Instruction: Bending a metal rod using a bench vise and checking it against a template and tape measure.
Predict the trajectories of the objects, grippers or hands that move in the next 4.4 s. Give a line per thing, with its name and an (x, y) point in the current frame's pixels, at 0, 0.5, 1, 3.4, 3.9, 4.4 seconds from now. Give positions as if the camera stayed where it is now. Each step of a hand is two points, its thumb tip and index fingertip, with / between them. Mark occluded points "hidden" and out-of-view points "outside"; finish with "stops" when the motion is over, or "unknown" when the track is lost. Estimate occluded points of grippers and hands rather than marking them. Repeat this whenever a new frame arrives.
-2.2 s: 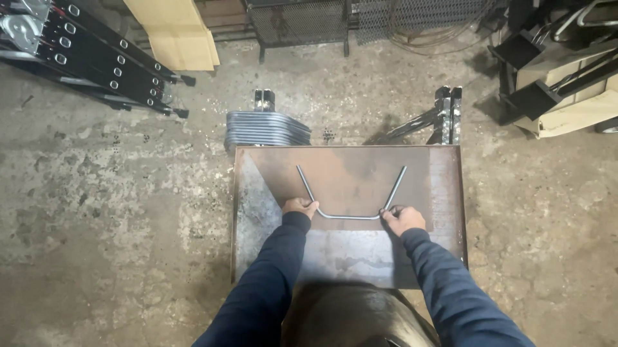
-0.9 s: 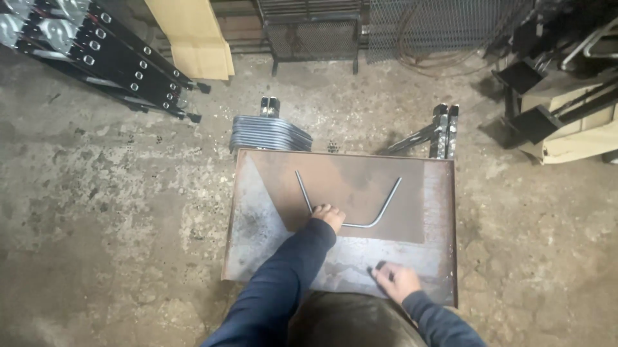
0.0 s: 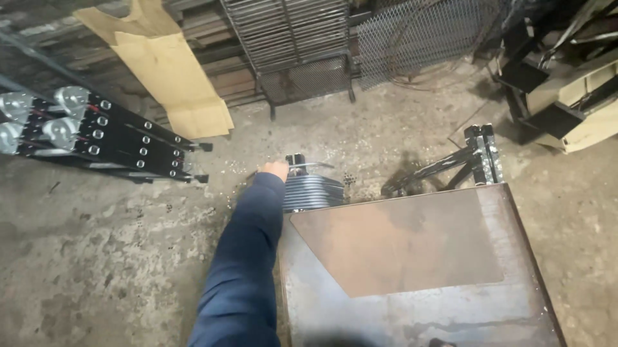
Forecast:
U-shaped bent metal rod: (301, 165) (315, 165) hidden hidden hidden hidden
small black block: (436, 343) (423, 326) (410, 311) hidden hidden hidden
left hand: (283, 166)/(282, 165) (286, 170)/(287, 170) (254, 265)/(244, 258) unknown

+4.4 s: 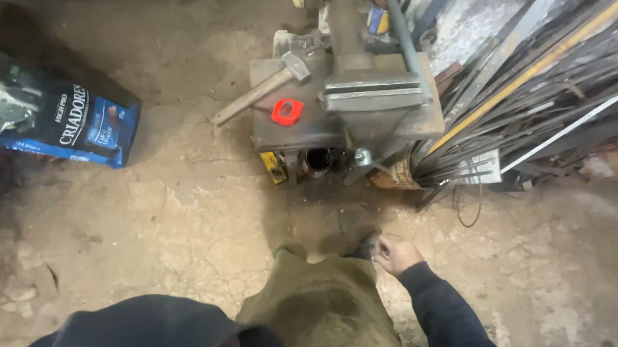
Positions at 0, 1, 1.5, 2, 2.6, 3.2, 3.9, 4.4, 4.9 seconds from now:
straight metal rod: (377, 250) (397, 151) (409, 151) (413, 148) (411, 148) (413, 152) (381, 149) (385, 140) (395, 135)
steel vise handle: (379, 165) (379, 165) (407, 184) (429, 198) (486, 178) (491, 179) (451, 180) (380, 202) (454, 172)
left hand: outside (223, 129)/(285, 158) (302, 179)/(295, 184) (319, 182)/(319, 185) (323, 183)/(316, 195) (324, 190)/(319, 165) (346, 170)/(337, 171) stops
right hand: (373, 254)/(382, 251) (529, 118)/(534, 128) (518, 119)/(513, 115) (436, 195)/(441, 178) (481, 186)/(483, 163) (429, 221)/(436, 217) (514, 151)/(497, 152) (318, 256)/(333, 236) (514, 141)/(492, 151)

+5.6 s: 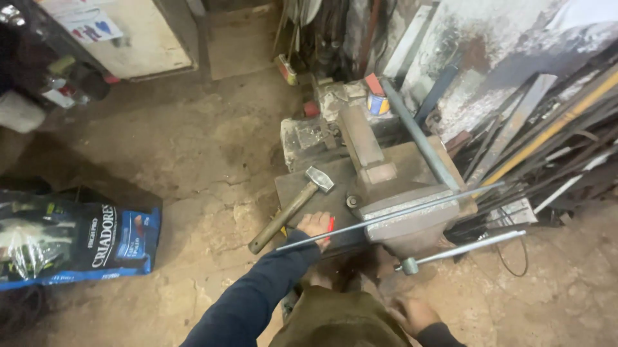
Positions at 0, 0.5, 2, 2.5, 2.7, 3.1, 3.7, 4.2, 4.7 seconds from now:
straight metal rod: (391, 216) (391, 216) (391, 216) (391, 216) (391, 216) (403, 242) (401, 233) stops
red tape measure: (328, 226) (301, 331) (221, 298) (323, 256) (316, 249) (316, 249) (316, 249) (316, 249) (332, 253)
steel vise handle: (462, 250) (462, 250) (462, 250) (462, 250) (462, 250) (474, 276) (410, 308) (457, 256) (468, 261)
left hand: (328, 241)/(330, 218) (320, 331)/(320, 292) (238, 292)/(240, 267) (337, 257)/(336, 240) (356, 286)/(349, 280) (355, 247)/(352, 244) (355, 245)/(354, 238) (360, 275)/(358, 268) (331, 261)/(332, 246)
right hand: (389, 307)/(395, 304) (321, 317)/(334, 309) (367, 247)/(362, 262) (390, 320)/(396, 310) (458, 286)/(456, 286) (559, 237)/(518, 236) (340, 319)/(361, 312) (521, 233)/(492, 239) (379, 309)/(383, 302)

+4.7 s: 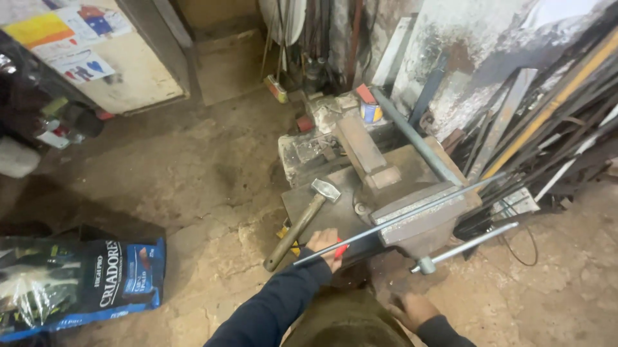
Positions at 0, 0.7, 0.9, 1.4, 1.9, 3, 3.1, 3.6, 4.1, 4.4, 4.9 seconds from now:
straight metal rod: (400, 218) (400, 218) (400, 218) (400, 218) (400, 218) (381, 208) (381, 210) (375, 211) (378, 213) (370, 213) (387, 209)
red tape measure: (339, 250) (295, 301) (243, 289) (266, 268) (269, 263) (310, 231) (310, 231) (310, 231) (310, 231) (310, 231) (330, 242)
steel vise handle: (465, 247) (465, 247) (465, 247) (465, 247) (465, 247) (449, 242) (437, 246) (359, 270) (366, 268) (418, 244) (415, 236)
left hand: (339, 259)/(339, 244) (304, 316)/(304, 286) (253, 300)/(261, 276) (273, 273)/(273, 260) (275, 269)/(275, 256) (344, 237)/(335, 235) (345, 235)/(336, 233) (348, 233)/(336, 233) (349, 236)/(338, 234) (348, 238)/(337, 232) (331, 255)/(332, 233)
right hand: (388, 306)/(393, 300) (351, 288)/(357, 281) (375, 247)/(378, 247) (378, 234)/(373, 245) (379, 231)/(374, 241) (527, 220)/(492, 218) (513, 224)/(489, 244) (319, 323)/(328, 302) (360, 296)/(367, 289) (497, 214)/(480, 224) (386, 322)/(395, 320)

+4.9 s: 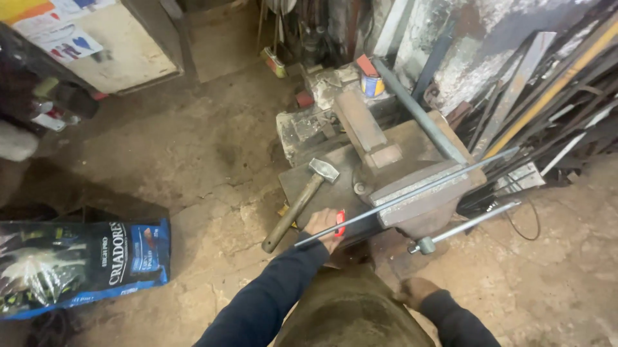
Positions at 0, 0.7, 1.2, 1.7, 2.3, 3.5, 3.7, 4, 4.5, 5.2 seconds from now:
straight metal rod: (407, 197) (407, 197) (407, 197) (407, 197) (407, 197) (392, 193) (388, 193) (400, 189) stops
red tape measure: (338, 224) (311, 292) (292, 255) (283, 256) (304, 228) (304, 228) (304, 228) (304, 228) (351, 283) (247, 269)
steel vise handle: (465, 226) (465, 226) (465, 226) (465, 226) (465, 226) (428, 244) (445, 223) (458, 221) stops
left hand: (340, 236)/(340, 214) (319, 313)/(322, 272) (303, 263)/(302, 242) (303, 264)/(301, 244) (358, 244)/(349, 237) (347, 220)/(347, 215) (348, 218)/(348, 214) (346, 260)/(342, 240) (352, 292)/(351, 254) (282, 273)/(279, 256)
right hand: (395, 296)/(404, 293) (365, 270)/(368, 266) (395, 220)/(388, 228) (395, 221)/(387, 230) (452, 229)/(451, 232) (459, 213)/(450, 224) (500, 181)/(483, 194) (475, 233)/(462, 256) (367, 274)/(368, 261) (372, 214)/(365, 226)

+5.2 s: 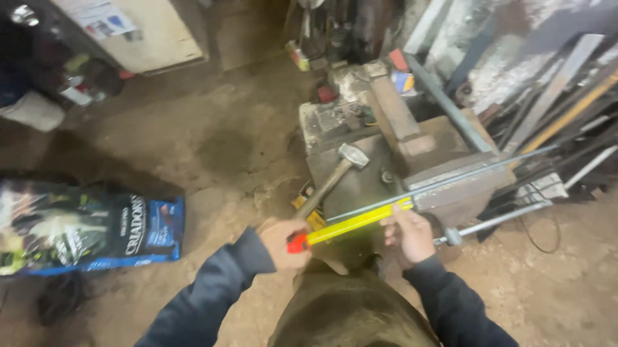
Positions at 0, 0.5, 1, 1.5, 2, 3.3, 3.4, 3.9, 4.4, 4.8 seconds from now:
red tape measure: (297, 243) (278, 238) (320, 238) (382, 187) (418, 278) stops
steel vise handle: (494, 222) (494, 222) (494, 222) (475, 214) (473, 232) (612, 323) stops
gray metal pipe: (447, 104) (447, 104) (447, 104) (447, 104) (447, 104) (581, 343) outside outside (311, 302) (341, 276)
left hand: (308, 256)/(304, 239) (306, 246)/(307, 227) (321, 250)/(312, 229) (353, 216)/(346, 191) (292, 212)/(283, 214) outside outside outside (227, 343)/(229, 334) (271, 336)/(263, 318)
right hand: (397, 208)/(387, 219) (401, 207)/(391, 216) (403, 232)/(411, 236) (482, 214)/(488, 198) (464, 244)/(471, 236) outside outside (346, 344)/(341, 326) (326, 306)/(321, 301) (300, 305)/(304, 301)

